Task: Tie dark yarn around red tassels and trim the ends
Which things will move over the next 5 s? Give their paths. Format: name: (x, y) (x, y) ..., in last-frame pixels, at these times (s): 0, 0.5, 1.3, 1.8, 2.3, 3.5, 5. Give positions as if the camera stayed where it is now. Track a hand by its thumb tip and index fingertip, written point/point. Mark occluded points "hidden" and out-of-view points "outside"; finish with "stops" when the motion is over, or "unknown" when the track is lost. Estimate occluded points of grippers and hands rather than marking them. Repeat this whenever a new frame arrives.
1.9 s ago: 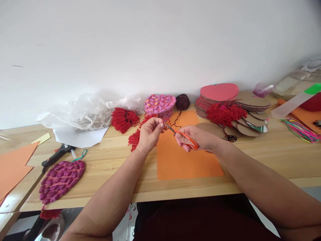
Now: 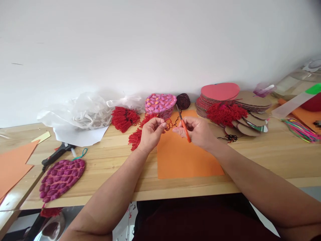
orange-handled scissors: (184, 125) (179, 130) (175, 146) stops
small red yarn tassel: (165, 125) (162, 124) (159, 123) (168, 125) (170, 125) (170, 129) (174, 130)
dark yarn strand: (173, 123) (209, 138) stops
left hand: (169, 123)/(164, 125) (165, 122)/(162, 123) (162, 121)/(159, 122) (166, 127)/(166, 126) (167, 127)/(169, 127) (169, 128)/(170, 130) (172, 132)/(174, 130)
right hand: (173, 132)/(181, 132) (170, 134)/(178, 136) (178, 145)/(180, 145) unknown

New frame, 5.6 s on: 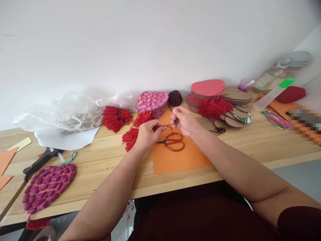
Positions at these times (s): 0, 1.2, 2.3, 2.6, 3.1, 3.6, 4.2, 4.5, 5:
orange-handled scissors: (171, 141) (171, 141) (171, 141) (171, 141) (171, 141) (169, 144) (169, 144) (167, 135) (163, 128)
small red yarn tassel: (168, 127) (164, 125) (158, 129) (158, 129) (155, 123) (155, 122) (155, 120) (153, 118) (151, 116)
left hand: (167, 126)/(165, 128) (168, 128)/(166, 131) (160, 120)/(156, 121) (159, 119)/(157, 120) (151, 116)/(151, 117) (149, 115)/(149, 116) (148, 114)/(147, 115) stops
right hand: (170, 107)/(175, 112) (162, 115)/(165, 118) (156, 128)/(160, 132) (157, 127)/(160, 132) (176, 137)/(175, 134) (172, 138)/(174, 135) (173, 143)/(177, 142) (170, 139)/(172, 137) (159, 118)/(161, 138)

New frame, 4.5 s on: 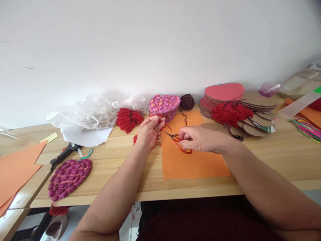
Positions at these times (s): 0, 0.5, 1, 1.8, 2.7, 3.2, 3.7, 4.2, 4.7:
orange-handled scissors: (179, 141) (176, 134) (176, 134) (177, 133) (175, 136) (175, 135) (175, 134) (175, 134) (179, 130)
left hand: (158, 117)/(157, 119) (160, 116)/(157, 118) (164, 117)/(161, 120) (165, 118)/(163, 121) (161, 117)/(159, 119) stops
right hand: (181, 144)/(183, 142) (171, 124)/(172, 143) (172, 120)/(172, 142) (173, 120)/(173, 140) (171, 123)/(172, 143) (171, 121)/(173, 141) (171, 122)/(172, 142) (170, 122)/(173, 141) (174, 120)/(176, 137)

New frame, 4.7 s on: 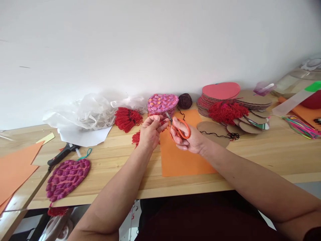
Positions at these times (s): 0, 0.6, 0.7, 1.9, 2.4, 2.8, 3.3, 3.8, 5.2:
orange-handled scissors: (178, 129) (177, 150) stops
small red yarn tassel: (164, 122) (165, 124) (168, 125) (169, 133) (160, 144) (159, 140) (162, 138) (171, 138) (170, 139)
left hand: (161, 115)/(158, 119) (160, 115)/(158, 119) (164, 116)/(160, 120) (120, 190)/(125, 186) (165, 147)/(164, 133) (145, 142)/(146, 150) (163, 139)/(161, 139) (121, 112)/(124, 111) (143, 139)/(144, 139)
right hand: (172, 118)/(174, 135) (173, 138)/(174, 138) (172, 127)/(172, 123) (170, 132)/(173, 130) (165, 143)/(165, 143) (168, 135)/(167, 140) (167, 135)/(165, 139) (168, 138)/(166, 141) (167, 140)/(169, 143)

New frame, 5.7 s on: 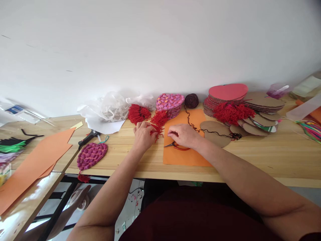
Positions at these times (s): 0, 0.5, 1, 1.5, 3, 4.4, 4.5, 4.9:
small red yarn tassel: (173, 134) (173, 132) (173, 125) (169, 132) (172, 124) (171, 128) stops
left hand: (156, 132)/(156, 131) (146, 122)/(144, 123) (161, 121)/(157, 122) (167, 122)/(164, 125) (174, 122)/(172, 117) (178, 125)/(174, 126) (178, 125)/(174, 127) (176, 122)/(172, 124)
right hand: (170, 134)/(170, 136) (171, 132)/(169, 135) (168, 127)/(169, 127) (167, 131)/(169, 129) (175, 118)/(177, 120) (175, 120)/(177, 123) (176, 120)/(177, 123) (180, 113)/(182, 116)

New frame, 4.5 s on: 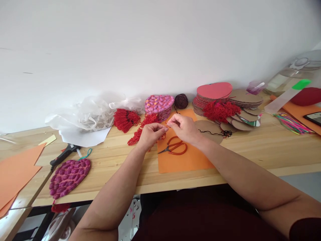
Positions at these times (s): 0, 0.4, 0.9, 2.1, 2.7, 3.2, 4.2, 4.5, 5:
small red yarn tassel: (164, 131) (165, 132) (164, 134) (167, 130) (170, 124) (166, 127) (169, 124) (169, 125) (171, 125)
left hand: (171, 129)/(166, 131) (169, 126)/(165, 128) (167, 125)/(164, 125) (171, 128)/(169, 133) (164, 131)/(166, 128) (165, 121)/(168, 124) (166, 129)/(169, 133) (167, 129)/(167, 135) (159, 127)/(161, 121)
right hand: (168, 123)/(170, 126) (171, 116)/(174, 118) (163, 128)/(164, 130) (166, 124)/(169, 124) (171, 115)/(175, 116) (166, 122)/(169, 122) (171, 118)/(175, 117) (173, 116)/(178, 115) (173, 114)/(179, 114)

